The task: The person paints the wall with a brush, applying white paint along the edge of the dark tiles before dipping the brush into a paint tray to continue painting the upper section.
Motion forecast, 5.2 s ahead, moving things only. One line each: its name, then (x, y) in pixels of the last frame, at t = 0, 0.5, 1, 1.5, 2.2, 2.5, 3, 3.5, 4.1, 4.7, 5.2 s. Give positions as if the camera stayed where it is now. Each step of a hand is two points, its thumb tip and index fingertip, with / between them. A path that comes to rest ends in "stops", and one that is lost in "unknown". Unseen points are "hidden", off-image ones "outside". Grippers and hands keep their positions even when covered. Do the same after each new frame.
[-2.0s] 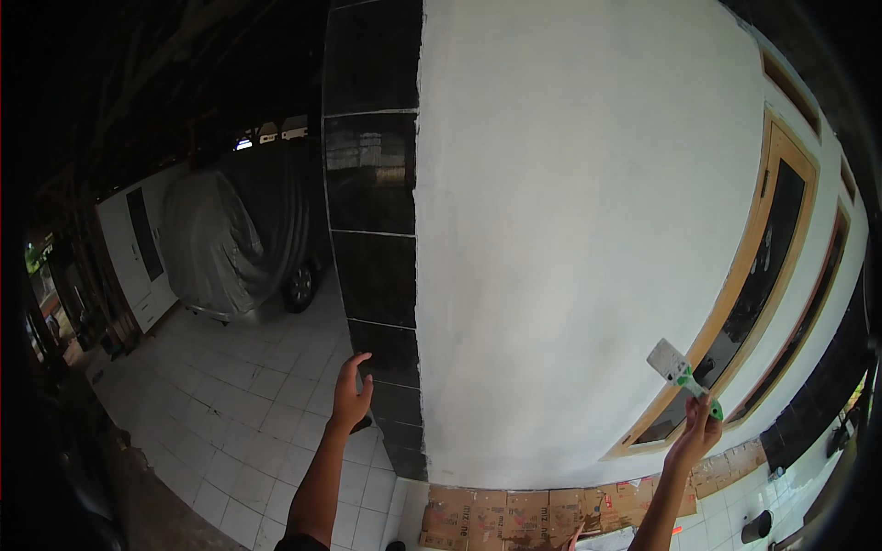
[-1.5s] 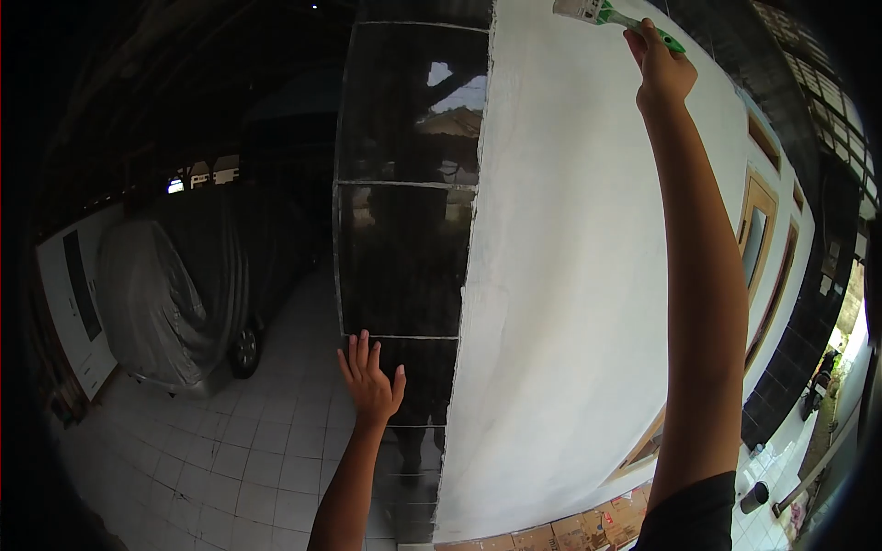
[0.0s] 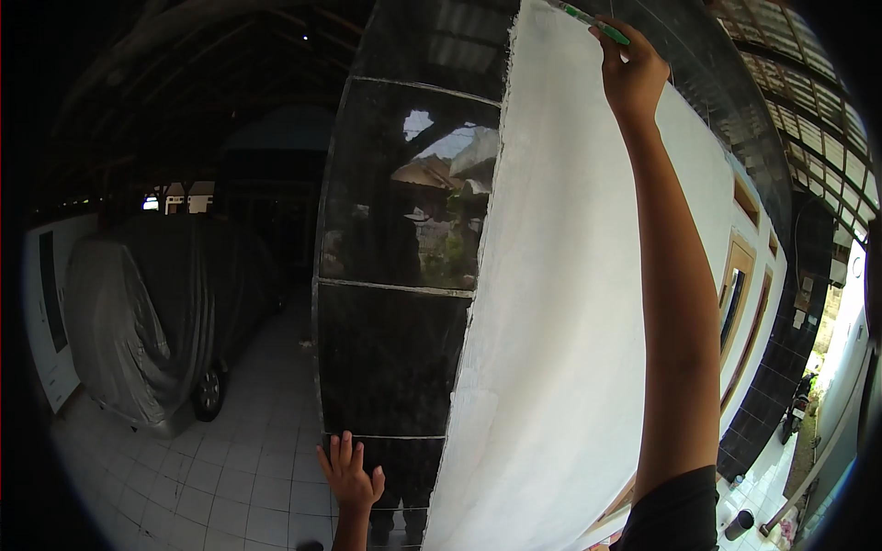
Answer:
green-handled paintbrush: (579, 15) (565, 45) (560, 37) (562, 46) (591, 32) (575, 62) (556, 63) (564, 63) (554, 58) (564, 68) (559, 81)
right hand: (597, 28)/(598, 18) (581, 58)/(580, 47) (573, 49)/(573, 39) (575, 55)/(573, 46) (604, 39)/(605, 28) (583, 65)/(584, 52) (567, 68)/(564, 54) (578, 71)/(575, 60) (568, 68)/(567, 56) (584, 81)/(582, 69) (576, 96)/(575, 84)

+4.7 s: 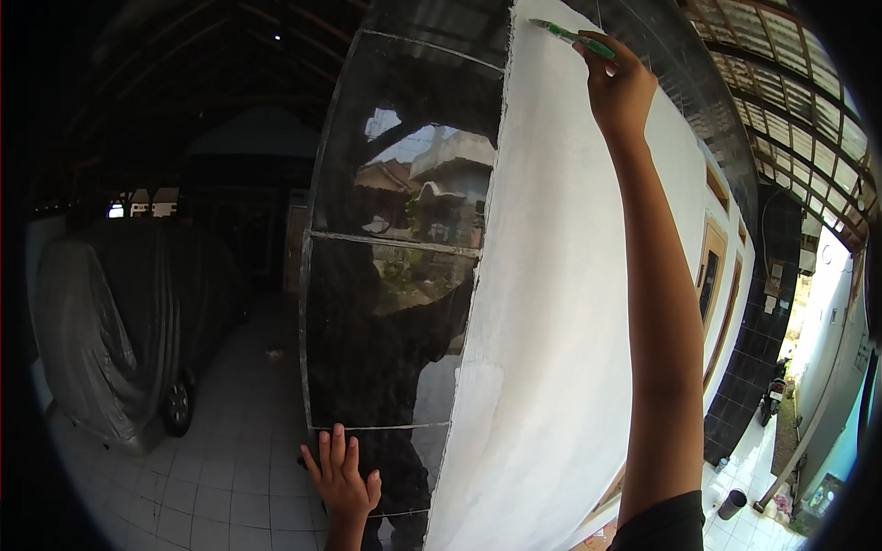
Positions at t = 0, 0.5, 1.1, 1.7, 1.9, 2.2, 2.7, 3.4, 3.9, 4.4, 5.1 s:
green-handled paintbrush: (571, 37) (568, 46) (562, 47) (575, 73) (582, 60) (582, 91) (578, 81) (570, 66) (572, 20) (589, 20) (577, 14)
right hand: (588, 49)/(587, 39) (583, 60)/(582, 49) (582, 58)/(580, 46) (593, 83)/(590, 70) (598, 78)/(597, 65) (597, 108)/(597, 91) (595, 98)/(595, 82) (586, 82)/(584, 67) (582, 31)/(582, 18) (595, 29)/(602, 22) (587, 24)/(592, 16)

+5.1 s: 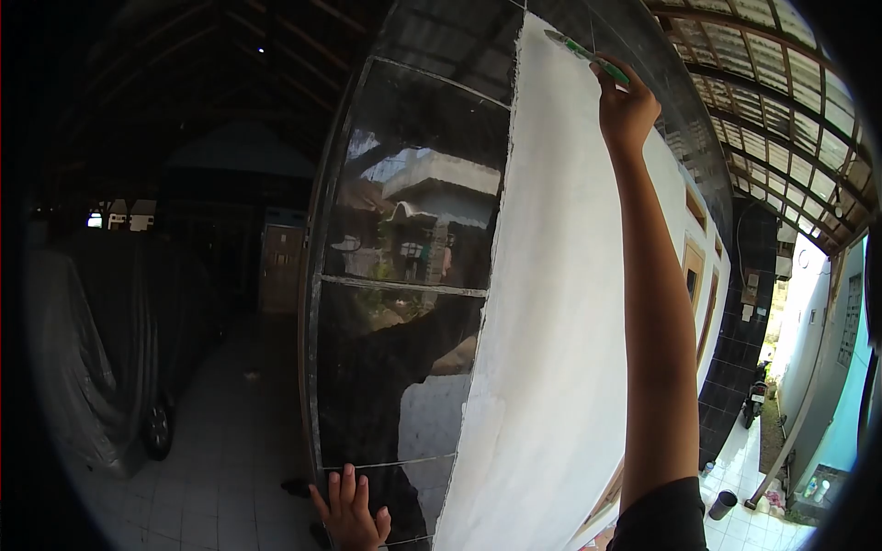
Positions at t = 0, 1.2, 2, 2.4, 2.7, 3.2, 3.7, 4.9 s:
green-handled paintbrush: (586, 54) (582, 111) (576, 139) (580, 103) (572, 192) (564, 224) (558, 263) (541, 363)
right hand: (594, 65)/(599, 56) (593, 133)/(596, 118) (593, 160)/(594, 143) (596, 122)/(598, 107) (589, 211)/(590, 191) (583, 247)/(584, 225) (577, 288)/(578, 267) (553, 397)/(559, 384)

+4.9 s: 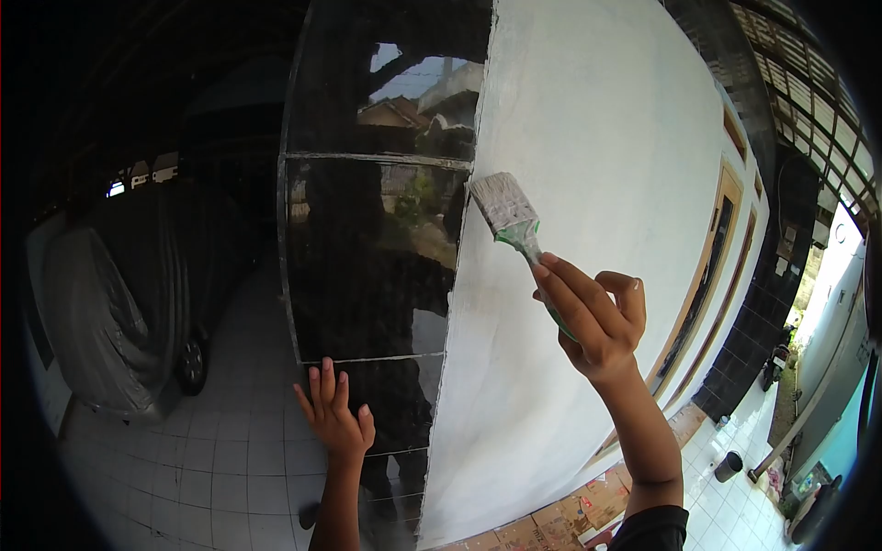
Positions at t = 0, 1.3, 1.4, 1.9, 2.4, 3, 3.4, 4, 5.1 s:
green-handled paintbrush: (525, 244) (490, 336) (490, 366) (491, 385) (502, 372) (497, 397) (522, 384) (519, 367) (489, 386)
right hand: (541, 289)/(545, 270) (501, 377)/(502, 365) (500, 397)/(501, 388) (499, 416)/(503, 406) (510, 405)/(514, 394) (508, 425)/(512, 413) (545, 387)/(549, 380) (546, 359)/(547, 354) (500, 417)/(500, 426)

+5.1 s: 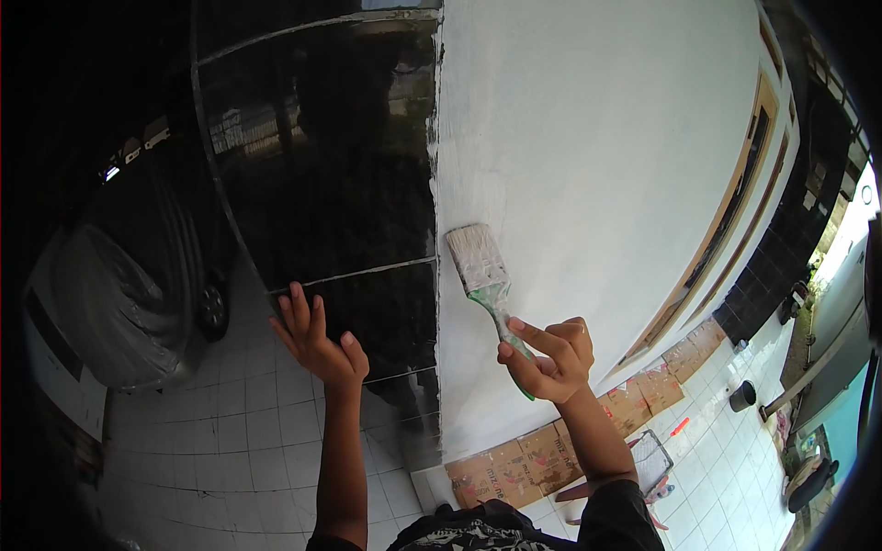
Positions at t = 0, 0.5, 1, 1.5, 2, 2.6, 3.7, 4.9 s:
green-handled paintbrush: (492, 302) (496, 331) (569, 378) (687, 439) (642, 486) (629, 496) (629, 493) (633, 490)
left hand: (340, 330)/(317, 295) (341, 330)/(316, 294) (349, 334)/(318, 293) (390, 334)/(349, 316) (304, 324)/(259, 314) (340, 315)/(294, 317) (367, 323)/(306, 319) unknown
right hand: (508, 342)/(506, 356) (506, 364)/(506, 377) (584, 397)/(591, 390) (695, 448)/(690, 452) (651, 482)/(651, 483) (633, 495)/(638, 498) (634, 495)/(638, 495) (639, 492)/(644, 495)

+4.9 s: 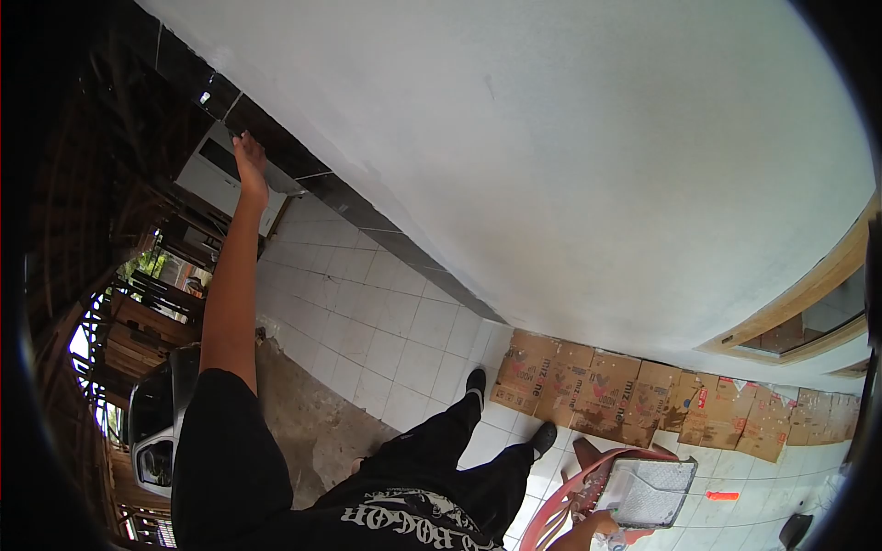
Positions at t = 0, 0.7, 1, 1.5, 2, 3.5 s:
green-handled paintbrush: (611, 507) (625, 524) (642, 528) (452, 309) (335, 214) hidden
right hand: (610, 515)/(609, 524) (631, 515)/(622, 520) (632, 533)/(622, 530) (438, 342)/(455, 337) (331, 241)/(318, 228) unknown

